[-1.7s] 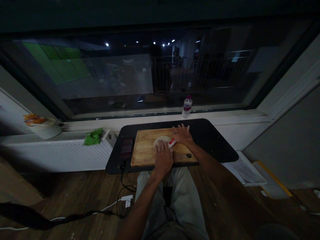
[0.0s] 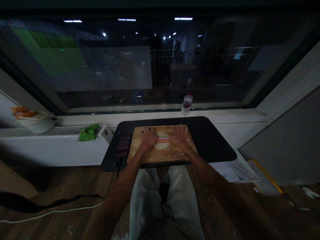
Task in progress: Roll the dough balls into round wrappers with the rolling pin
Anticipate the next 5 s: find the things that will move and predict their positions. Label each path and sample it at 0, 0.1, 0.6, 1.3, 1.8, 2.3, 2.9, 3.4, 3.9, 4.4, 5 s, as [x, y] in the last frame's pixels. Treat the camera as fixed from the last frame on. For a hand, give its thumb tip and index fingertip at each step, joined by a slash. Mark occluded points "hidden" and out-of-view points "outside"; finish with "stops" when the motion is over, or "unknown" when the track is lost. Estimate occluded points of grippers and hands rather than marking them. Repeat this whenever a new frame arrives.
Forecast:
left hand: [154, 133]/[153, 129] [154, 134]/[153, 130] [155, 139]/[154, 133] [155, 143]/[154, 137] [155, 141]/[153, 134] [154, 133]/[152, 128] [154, 124]/[153, 121] [154, 120]/[153, 120] [153, 123]/[152, 124] [154, 128]/[153, 129] [154, 126]/[153, 127]
right hand: [171, 133]/[171, 126] [171, 134]/[171, 126] [172, 138]/[171, 131] [173, 141]/[173, 135] [172, 139]/[172, 133] [170, 133]/[171, 126] [169, 123]/[170, 122] [168, 119]/[169, 120] [167, 122]/[169, 123] [167, 128]/[169, 127] [167, 125]/[170, 125]

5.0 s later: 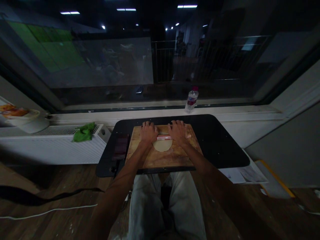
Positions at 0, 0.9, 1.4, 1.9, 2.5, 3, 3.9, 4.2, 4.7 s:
left hand: [155, 126]/[154, 127] [154, 123]/[153, 124] [156, 131]/[156, 131] [156, 138]/[156, 134] [157, 131]/[157, 130] [156, 125]/[155, 122] [156, 125]/[155, 124] [156, 128]/[155, 128] [154, 123]/[154, 121]
right hand: [170, 124]/[172, 124] [169, 121]/[171, 121] [171, 129]/[172, 128] [172, 136]/[172, 133] [170, 130]/[170, 126] [169, 123]/[169, 121] [168, 123]/[170, 121] [168, 126]/[170, 121] [167, 121]/[170, 117]

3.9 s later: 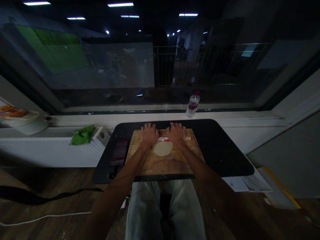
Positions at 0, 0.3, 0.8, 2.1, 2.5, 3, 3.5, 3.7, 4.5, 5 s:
rolling pin with red and white label: [167, 139] [167, 140] [167, 137] [166, 140] [167, 143] [172, 137] stops
left hand: [156, 129]/[155, 127] [156, 131]/[155, 132] [155, 126]/[154, 124] [157, 136]/[156, 131] [157, 141]/[157, 136] unknown
right hand: [168, 127]/[171, 125] [169, 130]/[171, 125] [168, 124]/[171, 121] [169, 135]/[170, 131] [169, 142]/[170, 135] [177, 142]/[176, 135] stops

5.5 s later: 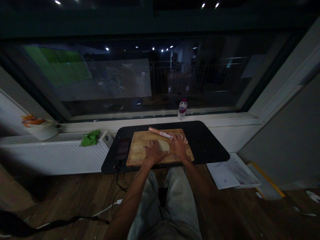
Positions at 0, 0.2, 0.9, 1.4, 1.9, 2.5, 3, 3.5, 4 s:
rolling pin with red and white label: [167, 135] [168, 135] [164, 137] [161, 141] [161, 144] [162, 144] [162, 143] [161, 142] [161, 140]
left hand: [168, 150]/[157, 141] [167, 154]/[162, 140] [144, 140]/[143, 137] [143, 136]/[145, 133] [150, 141]/[153, 132] [152, 137]/[152, 135] [151, 135]/[151, 135] [151, 134]/[151, 134] [150, 132]/[151, 131]
right hand: [171, 139]/[171, 134] [171, 139]/[171, 134] [169, 140]/[168, 135] [167, 143]/[164, 138] [169, 139]/[168, 137] [168, 138]/[168, 134] [168, 135]/[168, 132] [167, 134]/[168, 131] [167, 132]/[168, 128]

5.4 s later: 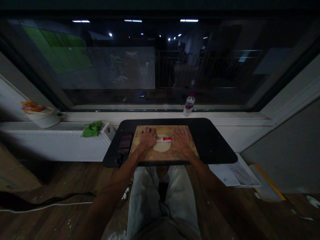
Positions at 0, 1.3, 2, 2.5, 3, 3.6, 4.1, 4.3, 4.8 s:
rolling pin with red and white label: [165, 139] [164, 147] [165, 142] [165, 138] [165, 139] [165, 141] [165, 143] [164, 144] [164, 146]
left hand: [154, 134]/[155, 130] [154, 145]/[155, 138] [155, 136]/[156, 132] [156, 130]/[156, 127] [156, 131]/[156, 128] [158, 131]/[157, 128] [155, 136]/[156, 130] [154, 138]/[155, 133] [154, 140]/[155, 135]
right hand: [173, 136]/[173, 129] [174, 148]/[174, 139] [174, 139]/[174, 135] [173, 132]/[172, 126] [174, 136]/[174, 126] [174, 137]/[176, 130] [173, 142]/[175, 136] [173, 144]/[175, 137] [173, 148]/[175, 139]

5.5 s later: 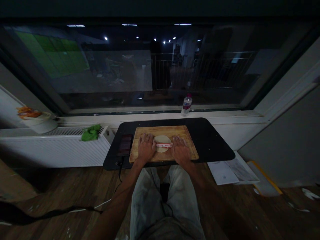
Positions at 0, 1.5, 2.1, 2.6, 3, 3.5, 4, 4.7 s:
rolling pin with red and white label: [164, 145] [162, 139] [163, 140] [163, 142] [163, 145] [163, 146] [162, 145] [163, 141]
left hand: [154, 141]/[154, 135] [154, 129]/[152, 129] [153, 132]/[151, 127] [152, 136]/[152, 131] [152, 140]/[152, 134] [152, 143]/[151, 138] [152, 140]/[151, 135] [152, 133]/[152, 131]
right hand: [172, 143]/[172, 137] [170, 133]/[168, 124] [171, 131]/[172, 124] [171, 137]/[170, 128] [173, 139]/[173, 131] [173, 143]/[175, 134] [173, 139]/[174, 133] [171, 132]/[172, 128]

